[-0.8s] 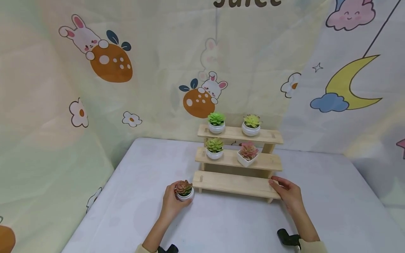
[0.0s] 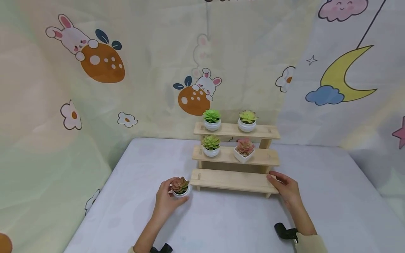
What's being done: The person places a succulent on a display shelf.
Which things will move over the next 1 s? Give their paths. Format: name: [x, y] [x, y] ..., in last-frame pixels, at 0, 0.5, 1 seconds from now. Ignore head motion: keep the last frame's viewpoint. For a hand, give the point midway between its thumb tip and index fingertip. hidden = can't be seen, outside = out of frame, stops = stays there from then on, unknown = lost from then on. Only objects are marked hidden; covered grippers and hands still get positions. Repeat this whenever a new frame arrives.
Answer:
reddish-brown succulent in round white pot: [180, 188] [198, 179] [218, 173]
left hand: [184, 190] [201, 181] [221, 175]

